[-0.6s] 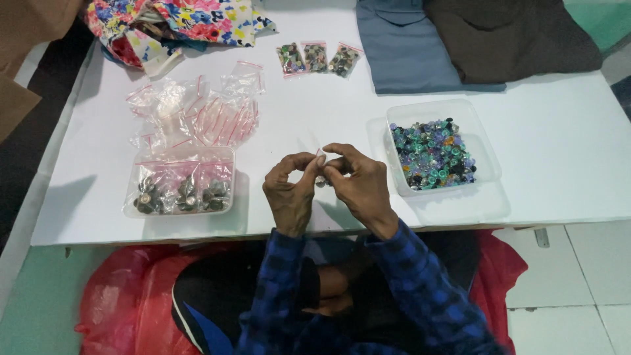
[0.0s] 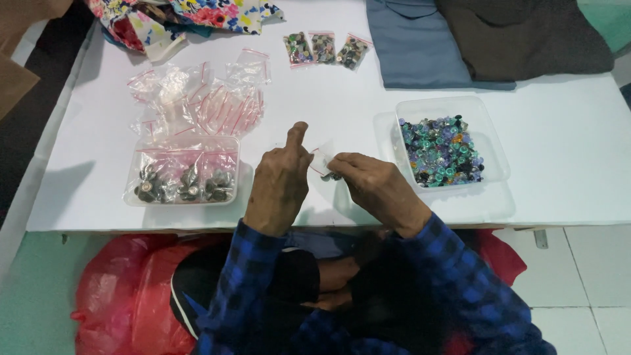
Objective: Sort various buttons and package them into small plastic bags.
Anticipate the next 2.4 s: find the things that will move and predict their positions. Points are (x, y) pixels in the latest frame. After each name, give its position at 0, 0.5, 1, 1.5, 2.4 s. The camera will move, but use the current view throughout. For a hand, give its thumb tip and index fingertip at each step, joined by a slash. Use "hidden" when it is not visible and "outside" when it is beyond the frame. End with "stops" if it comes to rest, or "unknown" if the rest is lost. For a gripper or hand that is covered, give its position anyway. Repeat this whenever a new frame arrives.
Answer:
small clear zip bag: (323, 162) (336, 166) (325, 163) (305, 162) (308, 150)
left hand: (303, 155)/(307, 129) (320, 181)/(327, 176) (315, 176)/(316, 169) (295, 170)/(296, 159) (300, 156)/(301, 146)
right hand: (341, 167)/(327, 167) (352, 175)/(340, 179) (336, 167)/(326, 161) (333, 173)/(333, 153) (344, 158)/(348, 145)

